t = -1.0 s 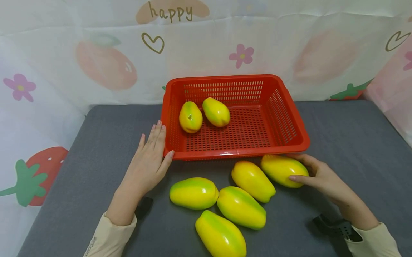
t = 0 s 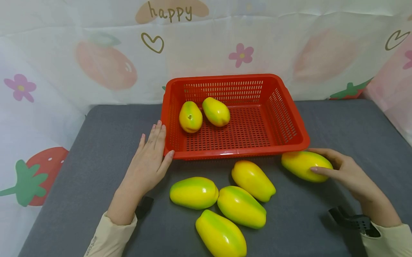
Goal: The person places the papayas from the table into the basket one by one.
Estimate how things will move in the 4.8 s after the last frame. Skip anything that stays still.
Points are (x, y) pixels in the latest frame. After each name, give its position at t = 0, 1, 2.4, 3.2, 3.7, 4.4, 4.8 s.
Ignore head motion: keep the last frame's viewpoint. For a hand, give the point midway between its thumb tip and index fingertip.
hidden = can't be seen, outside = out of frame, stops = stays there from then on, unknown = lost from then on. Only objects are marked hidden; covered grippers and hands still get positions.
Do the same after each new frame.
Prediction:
yellow-green papaya: (307, 166) (323, 154) (330, 137) (323, 121) (310, 108) (276, 87) (262, 83)
right hand: (300, 156) (315, 147) (328, 133) (319, 117) (308, 103) (275, 83) (261, 78)

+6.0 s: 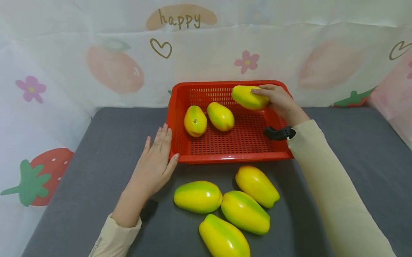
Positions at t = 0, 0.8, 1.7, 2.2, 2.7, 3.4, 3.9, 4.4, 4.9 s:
yellow-green papaya: (250, 97) (249, 112) (243, 118) (246, 117) stops
right hand: (247, 93) (243, 107) (239, 113) (244, 111) (256, 110) (289, 136) (284, 168) (269, 178) (264, 178)

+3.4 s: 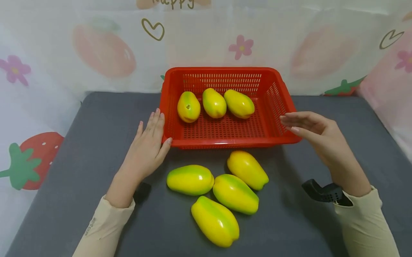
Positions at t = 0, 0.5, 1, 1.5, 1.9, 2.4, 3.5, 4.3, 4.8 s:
right hand: (280, 124) (274, 154) (260, 164) (255, 164) (252, 164) (248, 163) (246, 163) (246, 165) (249, 164)

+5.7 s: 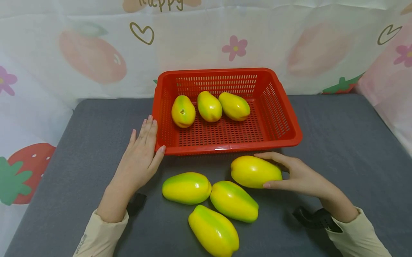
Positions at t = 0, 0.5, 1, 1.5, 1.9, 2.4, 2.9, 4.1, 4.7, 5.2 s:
yellow papaya with orange tip: (256, 173) (256, 173) (255, 175) (252, 173) (238, 151) (219, 136) (203, 122) (188, 129) (188, 135) (197, 138)
right hand: (252, 168) (252, 168) (252, 169) (251, 167) (240, 148) (222, 133) (206, 119) (187, 125) (186, 130) (185, 129)

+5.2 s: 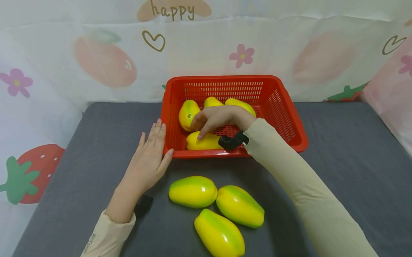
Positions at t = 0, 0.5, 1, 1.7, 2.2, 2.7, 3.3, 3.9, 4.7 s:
yellow papaya with green stripe: (240, 206) (240, 206) (240, 206) (240, 206) (240, 206) (240, 206) (240, 206) (241, 203) (243, 197)
right hand: (192, 133) (197, 128) (207, 123) (236, 143) (251, 164) (250, 179) (248, 188) (242, 191) (241, 185)

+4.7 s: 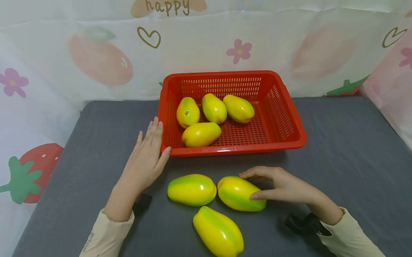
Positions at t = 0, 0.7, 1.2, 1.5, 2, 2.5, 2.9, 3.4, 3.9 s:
yellow papaya with green stripe: (241, 194) (241, 191) (241, 190) (241, 190) (242, 189) (244, 187) (246, 185) (248, 184) (251, 183)

